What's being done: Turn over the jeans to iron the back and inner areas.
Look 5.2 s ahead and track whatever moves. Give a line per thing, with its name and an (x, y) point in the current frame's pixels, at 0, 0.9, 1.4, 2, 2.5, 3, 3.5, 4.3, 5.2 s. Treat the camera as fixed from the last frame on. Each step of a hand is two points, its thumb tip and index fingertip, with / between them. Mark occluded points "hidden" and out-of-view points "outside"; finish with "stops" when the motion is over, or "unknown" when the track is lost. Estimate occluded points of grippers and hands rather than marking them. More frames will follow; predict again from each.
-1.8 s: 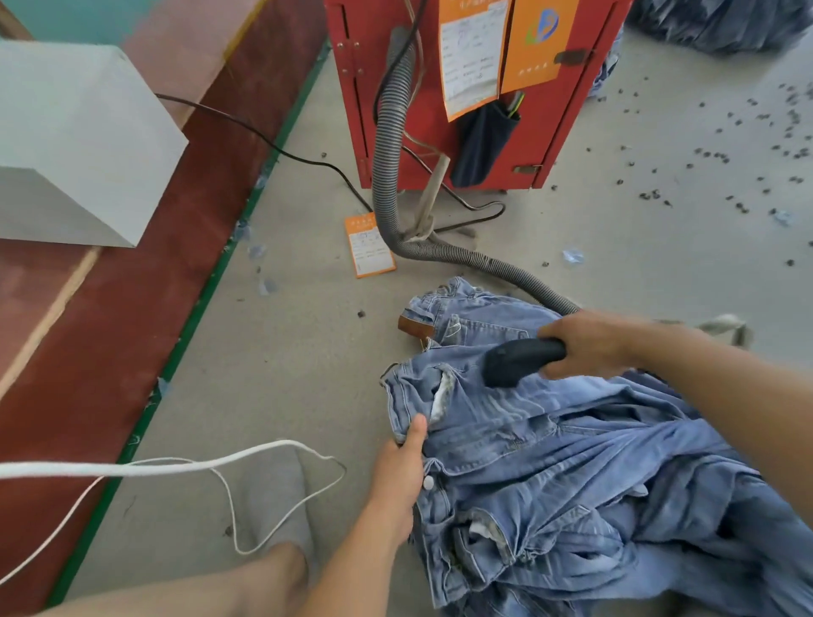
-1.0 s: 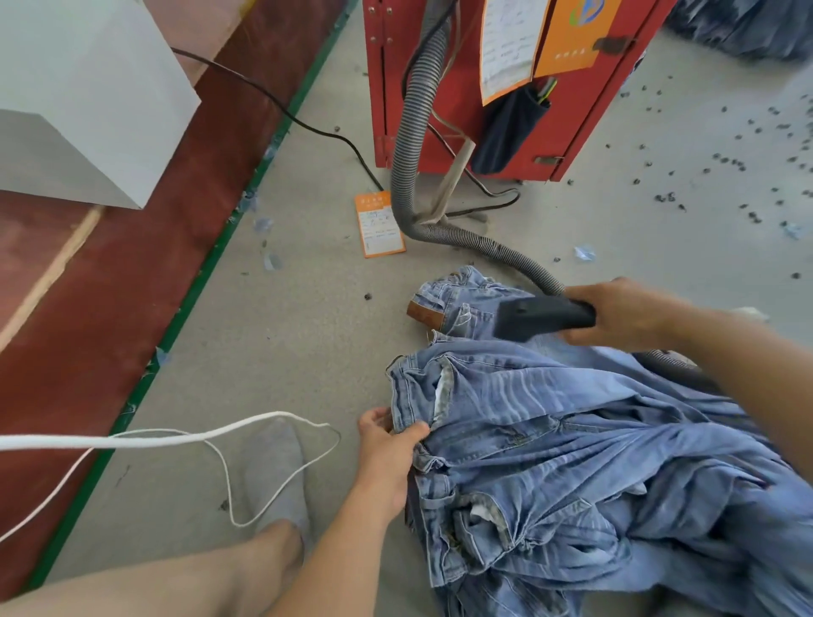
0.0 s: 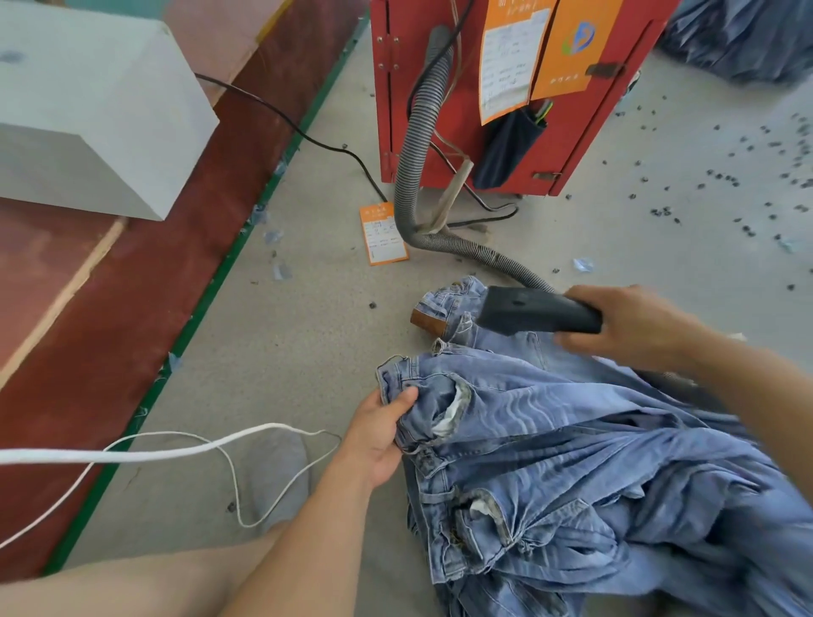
black handheld nozzle with ribbed gray hose: (541, 312) (500, 280) (668, 431) (624, 420) (661, 384) (709, 448) (712, 437) (743, 438) (765, 456)
light blue jeans with gray pocket flaps: (561, 445) (574, 464) (611, 500) (636, 524) (632, 514) (624, 511) (621, 502) (626, 503) (630, 499)
left hand: (419, 393)/(423, 385) (434, 384)/(462, 378) (492, 398)/(494, 387) (522, 375)/(556, 381) (512, 366)/(556, 368) (548, 386)/(547, 365) (531, 365)/(536, 381) (531, 385)/(562, 387) (572, 417)/(578, 384)
right hand: (559, 340)/(565, 330) (512, 309)/(522, 297) (689, 475)/(701, 452) (631, 456)/(651, 443) (659, 426)/(683, 424) (717, 499)/(736, 479) (713, 490)/(738, 478) (749, 497)/(765, 480) (791, 514)/(789, 485)

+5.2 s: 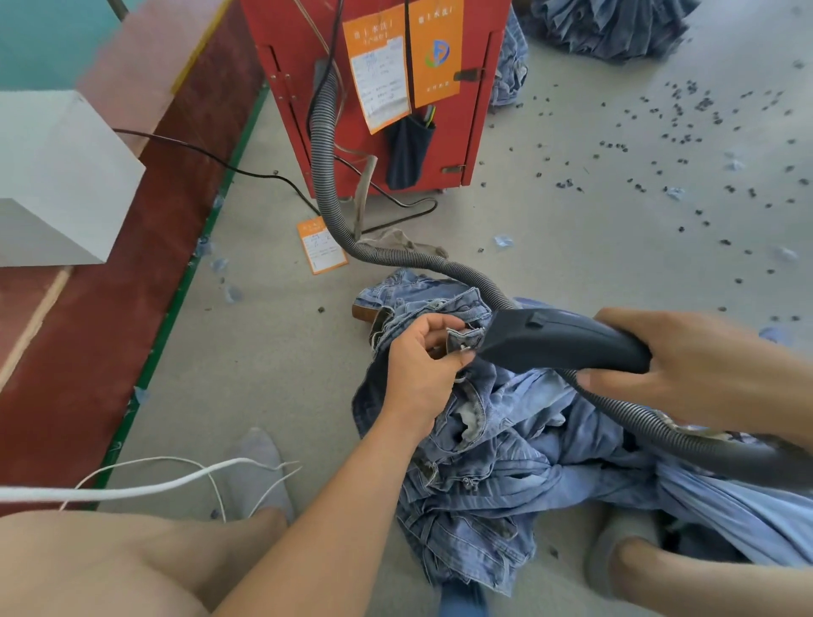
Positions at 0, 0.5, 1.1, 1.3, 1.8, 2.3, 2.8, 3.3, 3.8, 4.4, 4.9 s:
black handheld nozzle with ribbed gray hose: (564, 341) (542, 341) (570, 301) (526, 338) (573, 301) (534, 322) (529, 302) (531, 304) (508, 322) (535, 328) (518, 366)
light blue jeans with gray pocket flaps: (516, 410) (517, 411) (518, 413) (521, 417) (519, 413) (520, 418) (508, 407) (505, 406) (505, 416) (499, 410) (499, 418)
left hand: (468, 357)/(463, 328) (470, 356)/(466, 332) (467, 351)/(461, 330) (475, 359)/(466, 335) (489, 338)/(496, 314) (482, 357)/(496, 321) (435, 333)/(458, 322) (432, 334)/(454, 319) (437, 340)/(459, 324) (419, 330)/(443, 324) (420, 334)/(446, 326)
right hand: (579, 375)/(584, 358) (552, 373)/(568, 361) (579, 339)/(591, 331) (539, 365)/(559, 358) (580, 338)/(611, 339) (545, 352)/(563, 349) (533, 333)/(548, 330) (537, 334)/(562, 335) (519, 349)/(537, 341) (543, 361)/(566, 356) (533, 390)/(546, 383)

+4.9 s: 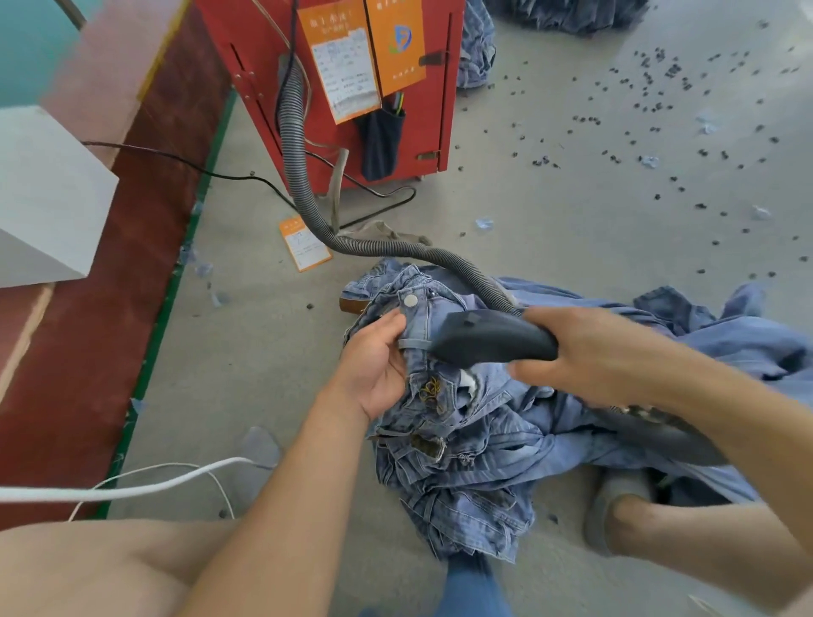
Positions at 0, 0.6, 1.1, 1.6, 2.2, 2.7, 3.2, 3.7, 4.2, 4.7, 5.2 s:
black handheld nozzle with ribbed gray hose: (495, 338) (477, 291) (489, 350) (545, 264) (584, 267) (594, 235) (645, 214) (627, 255) (617, 255) (661, 238) (661, 273)
light blue jeans with gray pocket flaps: (485, 392) (480, 388) (472, 398) (480, 375) (504, 359) (508, 358) (517, 359) (507, 347) (503, 355) (510, 361) (540, 432)
left hand: (403, 318)/(428, 308) (384, 345)/(409, 334) (396, 330)/(408, 346) (382, 311)/(412, 300) (501, 257)/(497, 266) (498, 256)/(516, 265) (533, 319)/(520, 271) (480, 277)/(469, 264) (438, 319)/(447, 283) (488, 301)/(474, 291) (533, 348)/(531, 349)
right hand: (511, 360)/(523, 351) (486, 316)/(505, 310) (501, 368)/(515, 365) (546, 294)/(567, 301) (585, 305)/(611, 305) (585, 269)/(615, 273) (644, 251)/(665, 269) (625, 298)/(648, 296) (619, 297)/(643, 296) (654, 278)/(674, 282) (669, 310)/(684, 306)

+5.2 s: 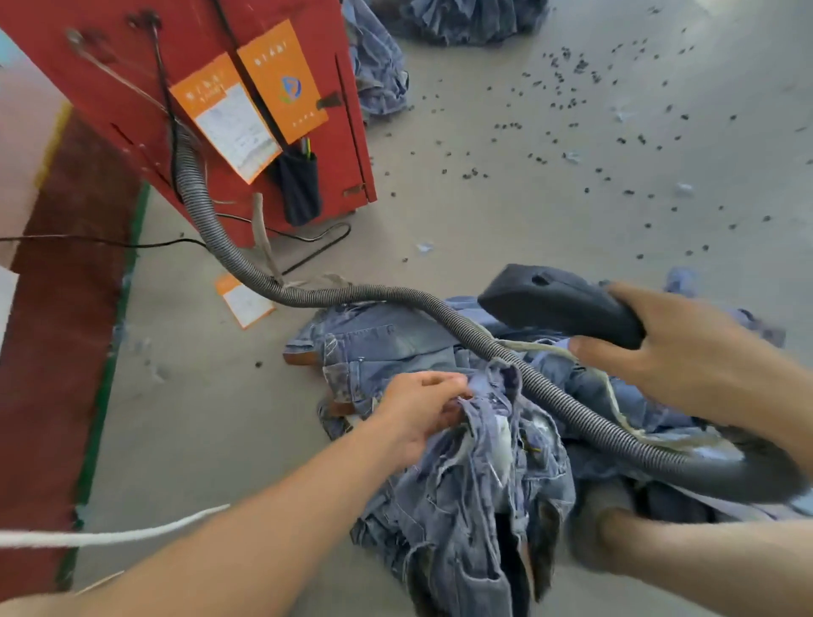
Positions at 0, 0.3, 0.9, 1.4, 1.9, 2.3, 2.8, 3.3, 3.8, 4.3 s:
black handheld nozzle with ribbed gray hose: (561, 304) (562, 305) (518, 301) (518, 256) (548, 256) (521, 271) (540, 275) (504, 279) (489, 324) (528, 299)
light blue jeans with gray pocket flaps: (489, 477) (512, 518) (476, 465) (459, 450) (452, 432) (448, 425) (457, 428) (464, 431) (456, 440) (444, 411)
left hand: (468, 387)/(469, 386) (550, 435)/(495, 386) (442, 339)/(448, 362) (426, 329)/(422, 363) (396, 300)/(432, 329) (391, 311)/(422, 318) (439, 349)/(455, 328) (429, 356)/(445, 319) (406, 319)/(415, 327) (327, 361)/(321, 389)
right hand: (574, 344)/(590, 334) (557, 341)/(590, 343) (506, 339)/(504, 339) (487, 304)/(518, 307) (553, 300)/(577, 181) (535, 302)/(549, 305) (550, 309)/(569, 313) (514, 308)/(530, 309) (501, 349)/(520, 346) (535, 329)/(556, 325)

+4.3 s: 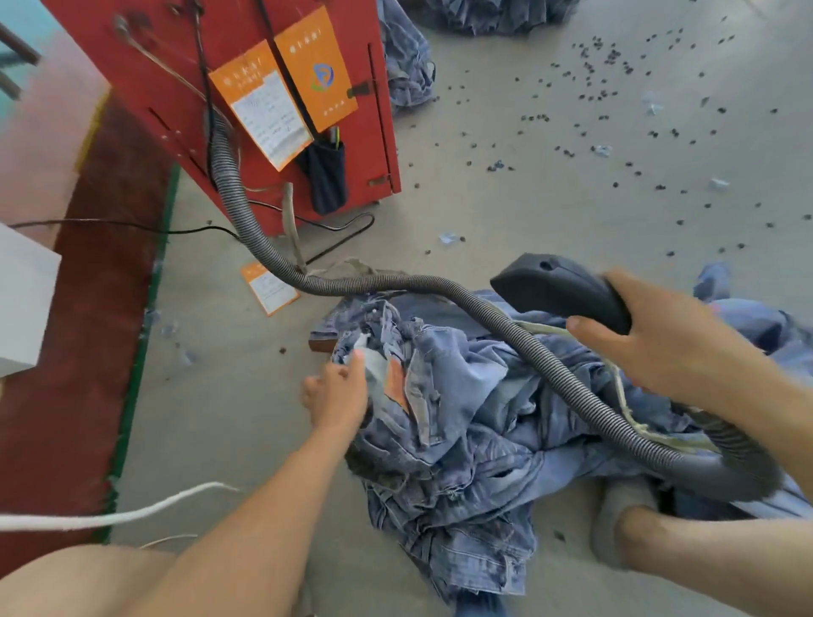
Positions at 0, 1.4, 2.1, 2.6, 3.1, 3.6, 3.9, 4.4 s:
black handheld nozzle with ribbed gray hose: (564, 289) (410, 347) (430, 355) (423, 316) (440, 329) (441, 369) (440, 336) (420, 376)
light blue jeans with gray pocket flaps: (467, 401) (425, 410) (429, 413) (437, 404) (442, 402) (438, 405) (438, 394) (432, 401)
left hand: (354, 347)/(346, 374) (373, 417)/(379, 372) (365, 381)/(383, 341) (371, 381)/(394, 342) (367, 366)/(386, 335) (353, 341)/(380, 339) (353, 335)/(359, 337) (348, 335)/(356, 343)
right hand: (571, 319)/(592, 316) (420, 365)/(432, 359) (440, 379)/(458, 370) (432, 342)/(447, 336) (449, 353)/(464, 350) (452, 392)/(469, 380) (448, 363)/(468, 355) (430, 402)/(446, 383)

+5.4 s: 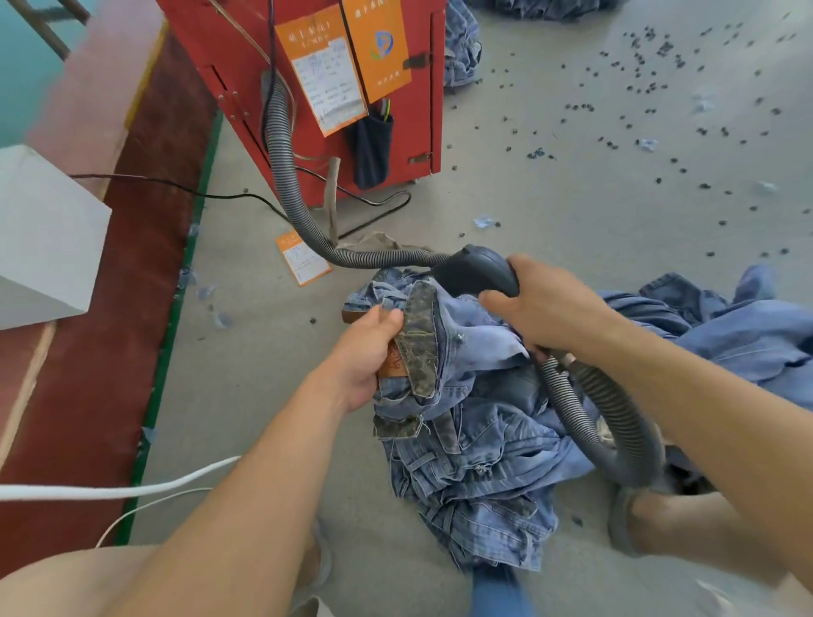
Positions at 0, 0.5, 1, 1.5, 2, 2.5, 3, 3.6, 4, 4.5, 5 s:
black handheld nozzle with ribbed gray hose: (478, 272) (490, 329) (490, 339) (463, 311) (479, 283) (475, 290) (544, 286) (539, 300) (528, 304) (525, 310) (479, 308)
left hand: (398, 313)/(411, 318) (398, 321)/(399, 312) (395, 313)/(400, 311) (404, 319)/(416, 313) (415, 343)/(429, 321) (412, 352)/(419, 315) (409, 367)/(382, 379) (401, 378)/(381, 355) (410, 314)/(372, 302) (419, 384)/(394, 385) (436, 355)/(438, 316)
right hand: (487, 291)/(503, 292) (502, 355)/(519, 346) (503, 364)/(514, 349) (477, 332)/(490, 322) (491, 303)/(504, 308) (488, 307)/(499, 313) (550, 312)/(575, 314) (549, 326)/(563, 315) (535, 328)/(551, 318) (535, 338)/(547, 324) (490, 334)/(502, 333)

